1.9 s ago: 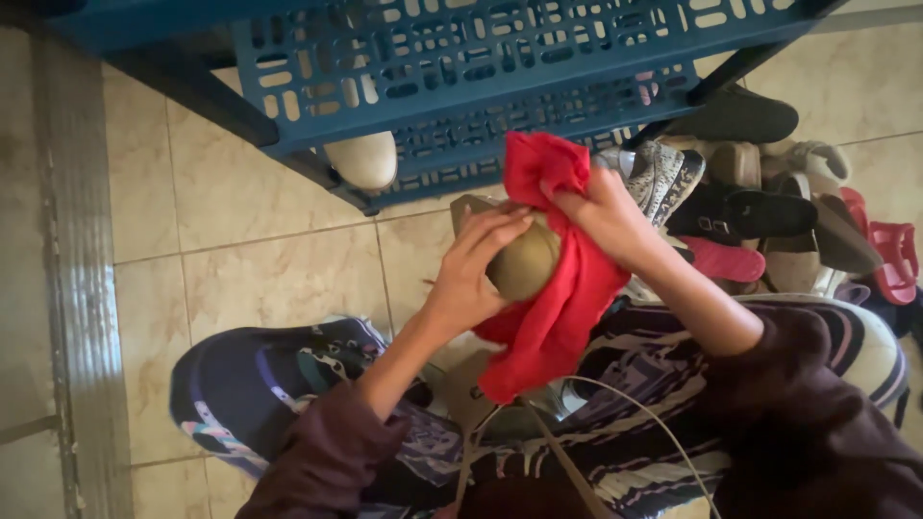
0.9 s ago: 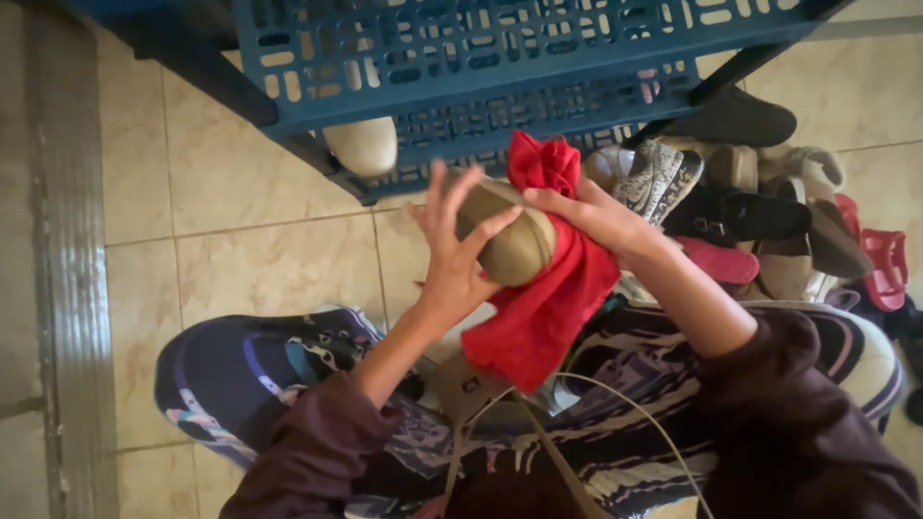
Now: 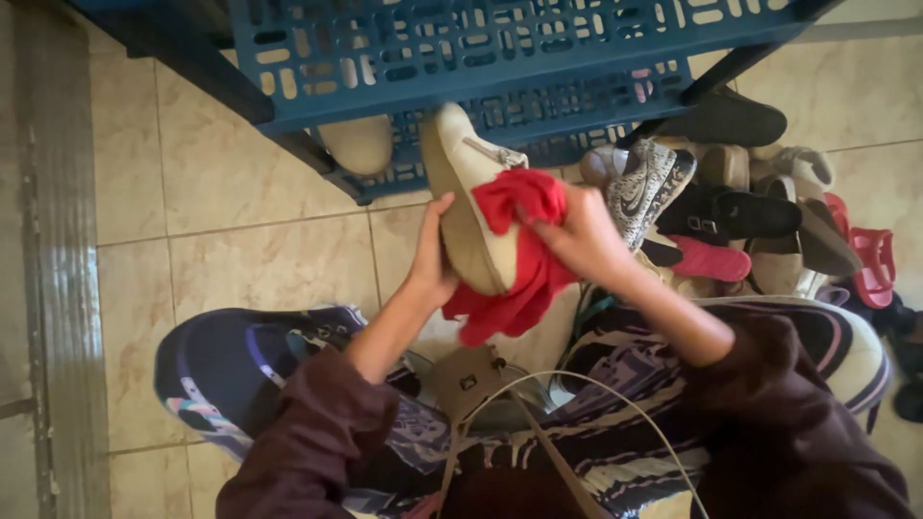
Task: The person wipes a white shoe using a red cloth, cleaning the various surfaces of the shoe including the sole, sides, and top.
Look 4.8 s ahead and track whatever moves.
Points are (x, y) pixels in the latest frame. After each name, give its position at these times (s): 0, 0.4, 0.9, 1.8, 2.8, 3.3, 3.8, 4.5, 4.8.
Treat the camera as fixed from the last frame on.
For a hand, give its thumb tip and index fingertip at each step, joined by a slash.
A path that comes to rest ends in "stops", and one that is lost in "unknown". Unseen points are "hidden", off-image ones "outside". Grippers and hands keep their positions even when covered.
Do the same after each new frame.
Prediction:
white slip-on shoe: (473, 205) (479, 222) (510, 279) (514, 246) (492, 232) (497, 252) (501, 252) (501, 256) (500, 269)
red cloth: (522, 252) (551, 198) (533, 236) (572, 249) (507, 219) (503, 213) (527, 192) (531, 171) (532, 201)
left hand: (444, 196)/(484, 196) (451, 217)/(483, 213) (482, 221)/(506, 219) (493, 244)/(498, 228) (422, 214)/(487, 210) (441, 221)/(490, 209) (453, 225)/(498, 223) (497, 252)/(488, 220) (494, 259)/(485, 227)
right hand: (530, 214)/(526, 189) (551, 205)/(544, 198) (517, 180)/(507, 129) (567, 164)/(564, 139) (492, 289)/(469, 247) (504, 255)/(478, 218) (545, 208)/(500, 157) (535, 173)/(529, 123) (533, 227)/(532, 171)

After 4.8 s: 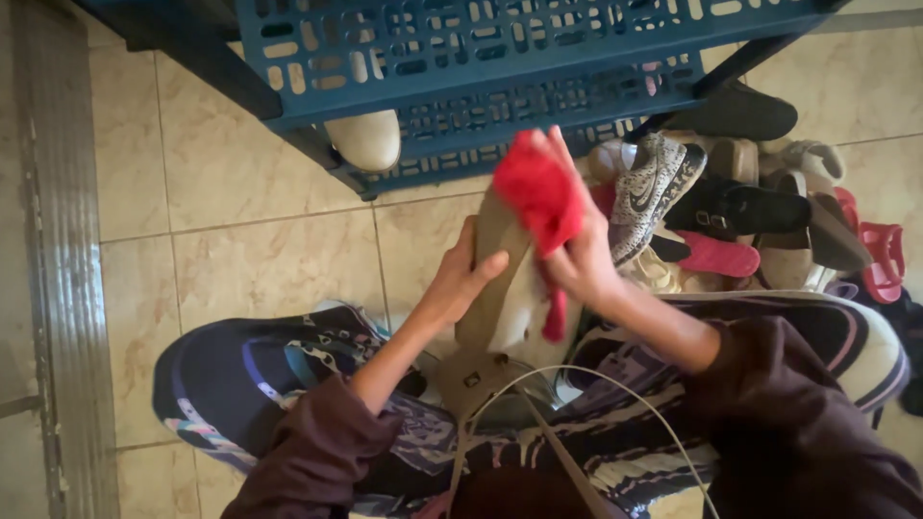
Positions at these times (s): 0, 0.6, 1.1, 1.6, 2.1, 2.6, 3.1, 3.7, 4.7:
white slip-on shoe: (509, 267) (528, 243) (527, 221) (507, 230) (510, 230) (504, 209) (516, 242) (488, 225) (513, 243)
red cloth: (544, 199) (563, 196) (568, 161) (572, 225) (518, 220) (537, 253) (562, 233) (517, 225) (582, 235)
left hand: (503, 257)/(493, 224) (539, 307)/(512, 209) (539, 281)/(493, 177) (470, 202)/(504, 212) (459, 195)/(499, 194) (461, 190)/(459, 162) (492, 208)/(476, 171) (467, 205)/(445, 162) (498, 217)/(492, 191)
right hand: (544, 224)/(544, 168) (580, 168)/(549, 174) (532, 230)/(539, 186) (526, 273)/(547, 215) (522, 232)/(497, 204) (503, 338)/(488, 323) (563, 186)/(578, 156) (527, 249)/(536, 163) (579, 178)/(589, 141)

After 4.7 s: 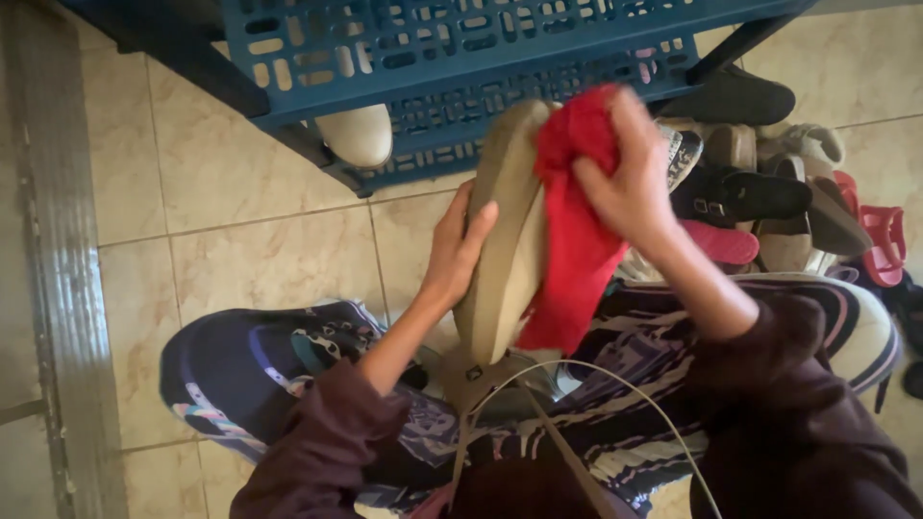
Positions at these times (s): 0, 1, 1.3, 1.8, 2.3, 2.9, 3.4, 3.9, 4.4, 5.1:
white slip-on shoe: (508, 234) (512, 208) (508, 235) (502, 253) (505, 232) (522, 244) (504, 254) (509, 251) (507, 252) (497, 243)
red cloth: (577, 223) (575, 236) (557, 220) (550, 252) (551, 272) (569, 244) (540, 240) (557, 248) (561, 229) (540, 250)
left hand: (491, 208)/(486, 181) (473, 193)/(487, 204) (490, 202)/(493, 197) (480, 200)/(492, 216) (488, 204)/(485, 189) (502, 221)/(501, 203) (494, 215)/(496, 192) (510, 225)/(499, 201) (502, 227)/(488, 190) (523, 240)/(491, 193)
right hand: (572, 166)/(581, 128) (496, 298)/(492, 285) (533, 173)/(544, 164) (496, 219)/(504, 204) (494, 220)/(516, 212) (553, 139)/(565, 129) (499, 217)/(527, 178) (530, 174)/(549, 131) (577, 141)/(577, 117) (511, 210)/(514, 177)

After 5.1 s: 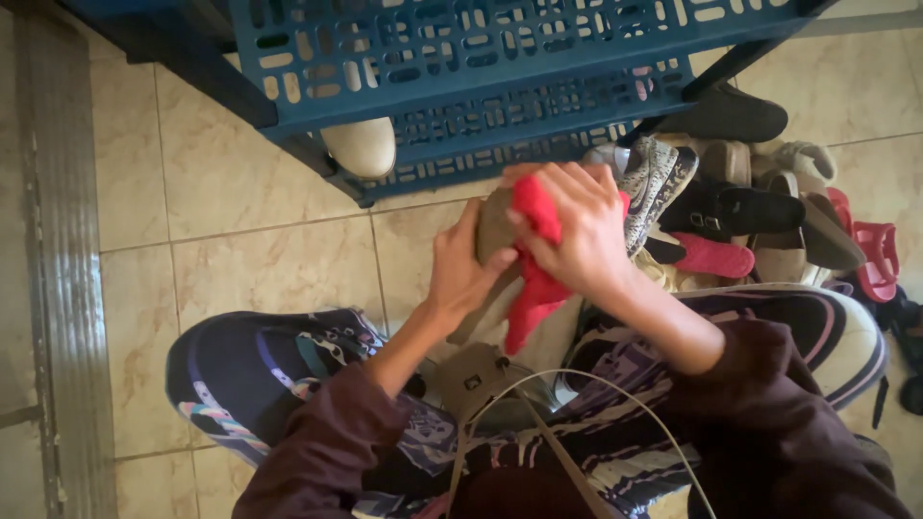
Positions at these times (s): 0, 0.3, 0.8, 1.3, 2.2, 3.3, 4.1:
white slip-on shoe: (498, 252) (528, 289) (503, 248) (522, 247) (496, 209) (506, 225) (507, 216)
red cloth: (539, 259) (606, 325) (552, 238) (570, 297) (539, 266) (569, 217) (550, 213)
left hand: (522, 250)/(492, 204) (553, 345)/(545, 256) (526, 283)/(493, 209) (532, 286)/(502, 213) (477, 207)/(508, 210) (472, 205)/(489, 199) (481, 208)/(484, 186)
right hand: (511, 220)/(514, 188) (520, 208)/(525, 204) (527, 230)/(540, 189) (543, 175)/(530, 194) (510, 304)/(491, 249) (496, 294)/(503, 276) (506, 277)/(525, 253)

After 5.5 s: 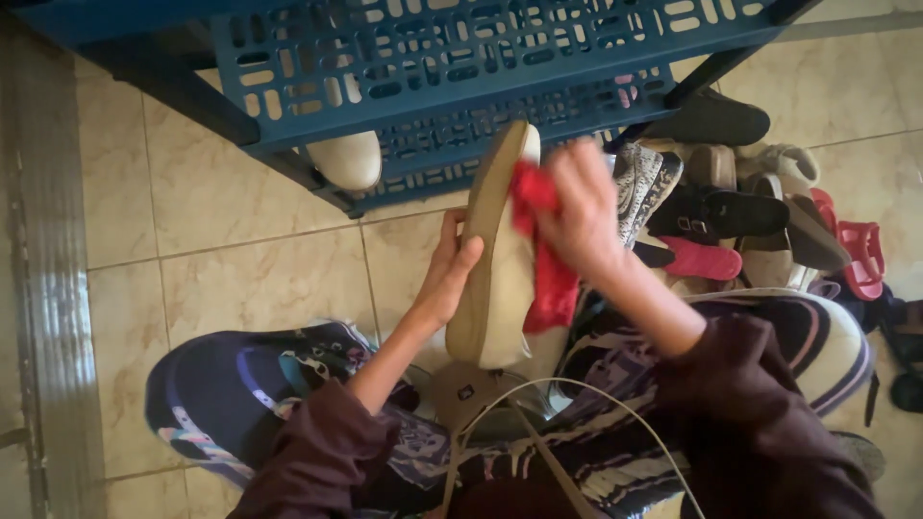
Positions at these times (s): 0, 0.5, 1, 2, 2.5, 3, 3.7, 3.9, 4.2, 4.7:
white slip-on shoe: (498, 248) (501, 244) (499, 235) (492, 239) (499, 262) (498, 274) (497, 269) (498, 271) (490, 259) (491, 261)
red cloth: (548, 252) (526, 247) (514, 244) (538, 287) (556, 260) (548, 273) (532, 245) (544, 241) (522, 259) (519, 241)
left hand: (477, 242)/(479, 218) (470, 245)/(474, 211) (492, 255)/(474, 203) (456, 221)/(488, 212) (459, 222)/(492, 231) (466, 226)/(501, 243) (454, 218)/(498, 232) (459, 223)/(497, 234) (441, 217)/(481, 214) (444, 221)/(482, 224)
right hand: (522, 210)/(535, 176) (516, 221)/(531, 202) (504, 237)/(518, 217) (491, 233)/(505, 216) (521, 175)/(534, 156) (513, 203)/(520, 178) (513, 218)/(521, 191) (517, 214)/(521, 181) (509, 285)/(497, 271) (509, 258)/(503, 245)

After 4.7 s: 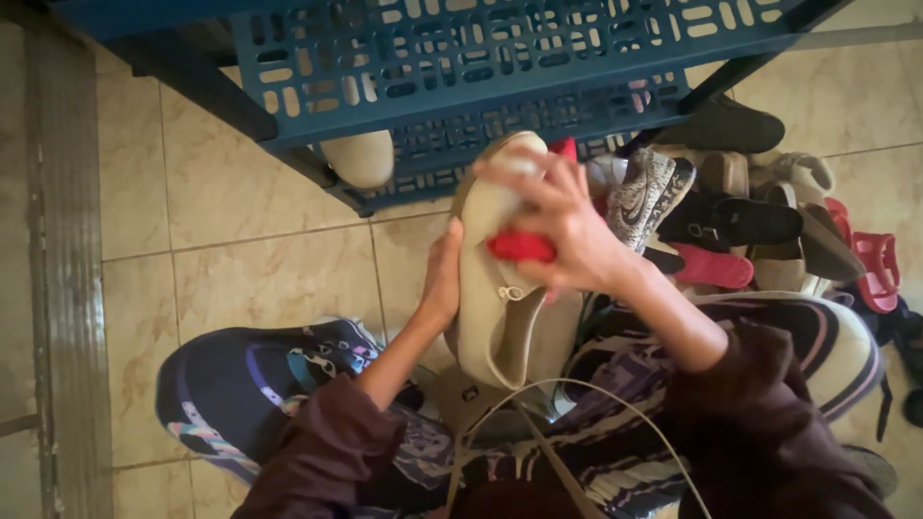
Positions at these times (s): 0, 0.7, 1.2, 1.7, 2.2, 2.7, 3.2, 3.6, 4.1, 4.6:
white slip-on shoe: (499, 262) (489, 251) (517, 281) (485, 250) (545, 225) (514, 202) (506, 260) (504, 249) (503, 233) (489, 201)
red cloth: (528, 242) (558, 280) (565, 185) (527, 243) (574, 277) (540, 263) (590, 271) (529, 239) (524, 230) (502, 271)
left hand: (453, 222)/(490, 226) (431, 206)/(498, 198) (472, 228)/(527, 236) (427, 209)/(486, 203) (542, 293)/(539, 259) (502, 276)/(504, 270) (501, 245)/(479, 255) (463, 217)/(473, 237) (471, 215)/(461, 257) (441, 202)/(454, 241)
right hand: (518, 259)/(512, 246) (543, 255)/(534, 232) (559, 168)/(581, 152) (512, 287)/(509, 196) (567, 218)/(574, 186) (525, 211)/(539, 182) (587, 139)/(599, 148) (525, 206)/(527, 188) (528, 189)/(531, 160) (484, 232)/(489, 215)

